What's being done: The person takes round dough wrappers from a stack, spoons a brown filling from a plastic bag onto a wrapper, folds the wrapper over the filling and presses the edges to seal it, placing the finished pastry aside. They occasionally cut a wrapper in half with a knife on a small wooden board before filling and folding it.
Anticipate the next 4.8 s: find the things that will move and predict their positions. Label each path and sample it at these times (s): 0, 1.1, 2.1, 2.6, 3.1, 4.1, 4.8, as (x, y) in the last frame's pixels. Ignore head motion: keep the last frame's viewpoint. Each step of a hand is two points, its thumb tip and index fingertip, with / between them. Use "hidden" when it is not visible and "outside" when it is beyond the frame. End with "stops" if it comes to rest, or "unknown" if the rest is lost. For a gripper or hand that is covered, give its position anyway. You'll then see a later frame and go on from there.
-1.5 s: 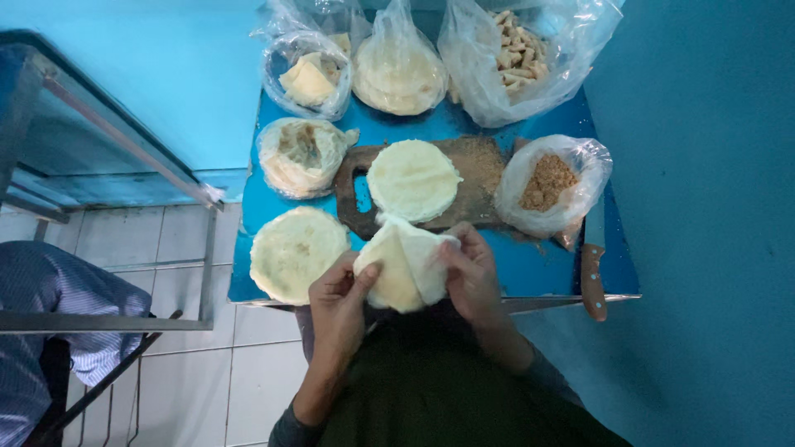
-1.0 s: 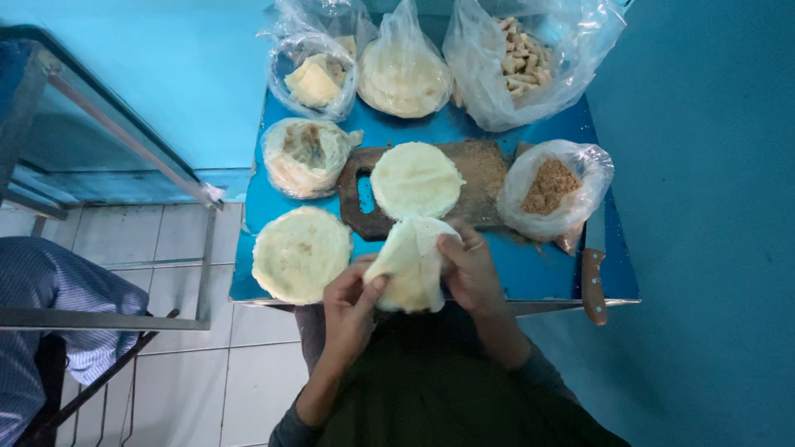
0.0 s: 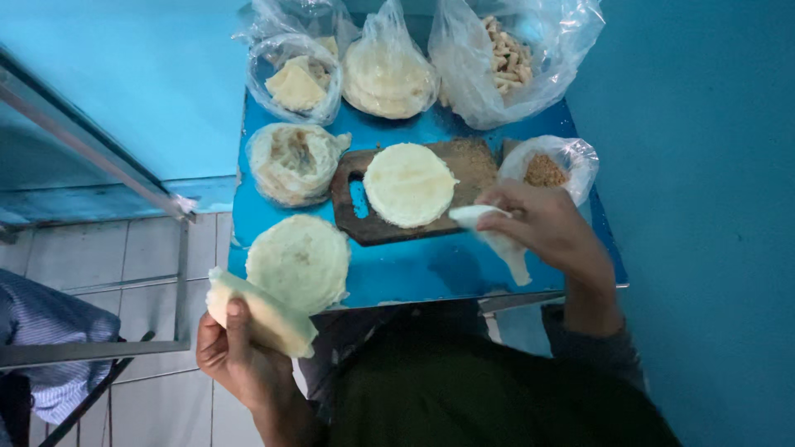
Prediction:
thin round dough wrapper: (494, 236) (406, 181) stops
thin round dough wrapper: (263, 314) (283, 304) (335, 280) (377, 245) (403, 239) (432, 248) (429, 263)
left hand: (236, 304)/(239, 299) (254, 295)/(255, 287) (294, 275)/(305, 256) (367, 266)/(365, 238) (411, 278)/(407, 266) (431, 262)/(432, 252) (422, 266)/(415, 257)
right hand: (489, 218)/(489, 213) (410, 224)/(398, 198) (425, 212)/(422, 197) (401, 279)/(397, 258) (421, 286)/(419, 257) (446, 262)/(440, 248) (445, 257)/(443, 236)

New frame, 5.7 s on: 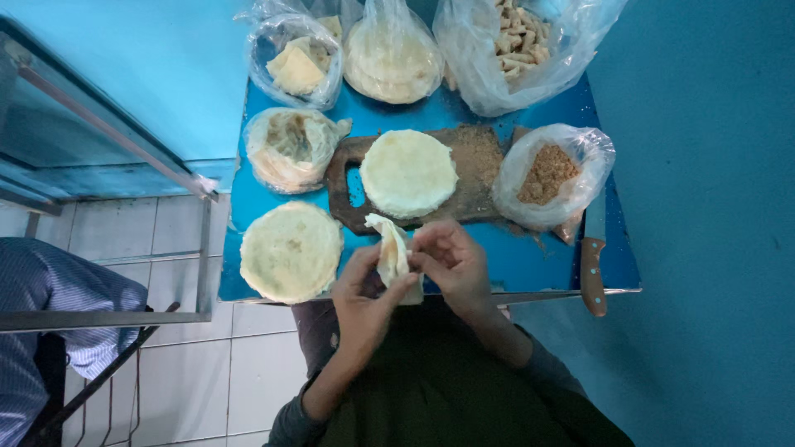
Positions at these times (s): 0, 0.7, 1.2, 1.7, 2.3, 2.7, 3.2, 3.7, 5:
knife with wooden handle: (594, 247) (594, 247) (594, 247) (594, 247) (594, 247) (594, 247) (594, 247) (594, 247) (581, 233)
thin round dough wrapper: (396, 255) (405, 258) (416, 256) (414, 264) (420, 275) (438, 243) (441, 216) (403, 167) (395, 164)
round yellowish dough wrapper: hidden hidden hidden (386, 272) (404, 277) (365, 268) (296, 248) (286, 243) (286, 243)
left hand: (402, 272)/(392, 247) (409, 275)/(402, 259) (409, 275)/(398, 274) (389, 263)/(362, 235) (407, 276)/(398, 260) (323, 273)/(314, 264) (278, 221)/(238, 190) (385, 160)/(372, 136) (384, 235)/(386, 194)
right hand: (416, 257)/(421, 236) (428, 271)/(437, 250) (425, 265)/(431, 239) (432, 246)/(439, 239) (428, 256)/(433, 245) (474, 219)/(449, 210) (450, 188)/(449, 178) (432, 139)/(432, 134) (564, 256)/(593, 228)

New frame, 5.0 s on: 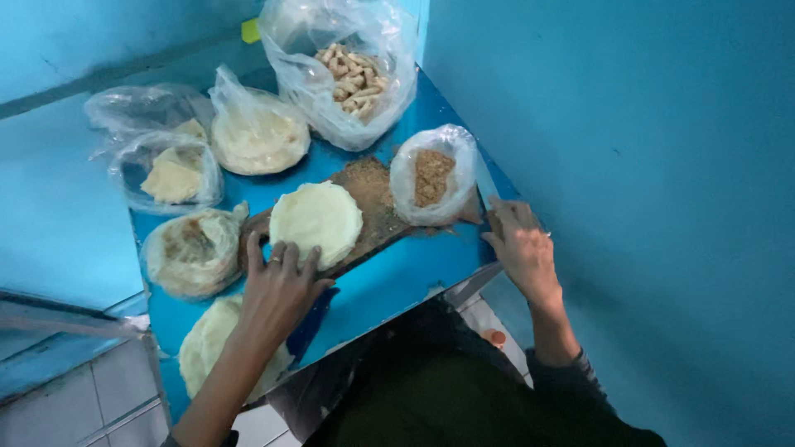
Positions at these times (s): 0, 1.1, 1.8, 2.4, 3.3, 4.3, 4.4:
knife with wooden handle: (492, 205) (298, 203) (319, 198) (329, 193) (326, 205) (332, 215) (333, 218)
left hand: (330, 284)/(315, 247) (311, 280)/(307, 234) (280, 218)/(296, 174) (286, 231)/(316, 181) (285, 238)/(320, 183) (292, 245)/(325, 191) (292, 245)/(325, 190)
right hand: (487, 230)/(496, 197) (350, 244)/(335, 213) (365, 245)/(347, 211) (371, 241)/(356, 206) (364, 252)/(350, 216) (366, 250)/(350, 220) (373, 253)/(352, 223)

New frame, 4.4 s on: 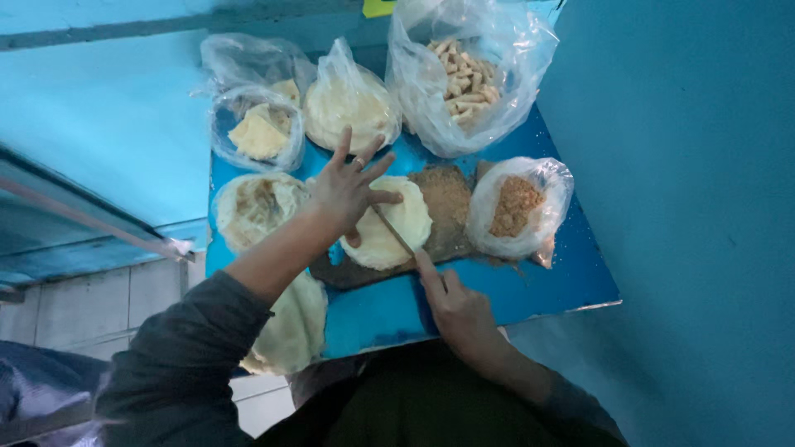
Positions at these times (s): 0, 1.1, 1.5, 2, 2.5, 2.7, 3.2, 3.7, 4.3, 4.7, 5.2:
knife with wooden handle: (404, 243) (409, 256) (453, 302) (440, 273) (405, 244) (401, 245) (433, 277) (650, 286) (592, 272) (585, 274) (584, 289)
left hand: (348, 247)/(396, 200) (351, 253)/(399, 208) (351, 253)/(400, 205) (353, 253)/(406, 207) (353, 251)/(403, 206) (351, 250)/(404, 204) (351, 253)/(404, 206) (357, 254)/(413, 208) (360, 256)/(409, 210) (357, 216)/(347, 196) (361, 222)/(357, 202)
right hand: (429, 284)/(418, 249) (443, 313)/(430, 276) (496, 363)/(485, 317) (465, 318)/(463, 280) (424, 275)/(415, 240) (431, 287)/(416, 247) (471, 329)/(462, 290) (651, 340)/(679, 316) (581, 308)/(602, 283) (577, 308)/(602, 278) (581, 303)/(606, 274)

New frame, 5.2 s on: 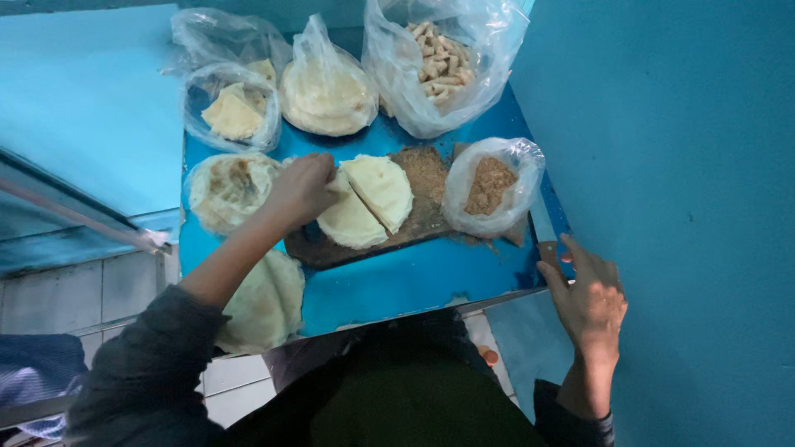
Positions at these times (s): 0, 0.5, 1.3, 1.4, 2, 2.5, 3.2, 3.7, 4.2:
stack of pale dough wrappers: (365, 201) (364, 204) (360, 191) (366, 192) (395, 197) (389, 189) (389, 195) (388, 202) (387, 195)
left hand: (333, 196)/(328, 175) (343, 197)/(345, 159) (323, 184)/(312, 136) (315, 189)/(293, 132) (416, 235)/(388, 219) (404, 224)/(385, 220) (406, 237)/(384, 224) (376, 243)/(345, 221) (404, 257)/(385, 233)
right hand: (542, 266)/(566, 238) (505, 259)/(526, 229) (394, 222)/(389, 203) (398, 202)/(393, 182) (378, 189)/(362, 168) (361, 189)/(334, 164) (364, 194)/(353, 173) (365, 200)/(346, 182) (365, 204)/(343, 182)

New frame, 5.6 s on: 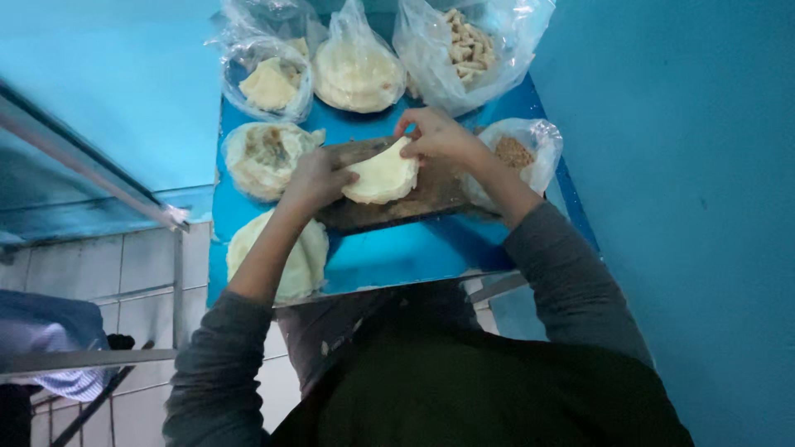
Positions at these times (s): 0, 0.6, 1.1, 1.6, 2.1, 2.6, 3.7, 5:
knife with wooden handle: hidden (554, 201) (612, 179) (407, 148) (393, 159) (393, 161) (413, 163) (413, 178)
left hand: (358, 177)/(350, 162) (338, 169)/(330, 170) (349, 167)/(340, 169) (348, 165)/(334, 163) (343, 157)/(330, 157) (344, 158)/(335, 156) (359, 166)/(403, 130) (356, 174)/(404, 134)
right hand: (398, 155)/(394, 135) (541, 198)/(568, 161) (598, 201)/(600, 185) (430, 189)/(424, 149) (414, 194)/(409, 155) (410, 197)/(405, 160) (431, 198)/(426, 160) (435, 218)/(426, 178)

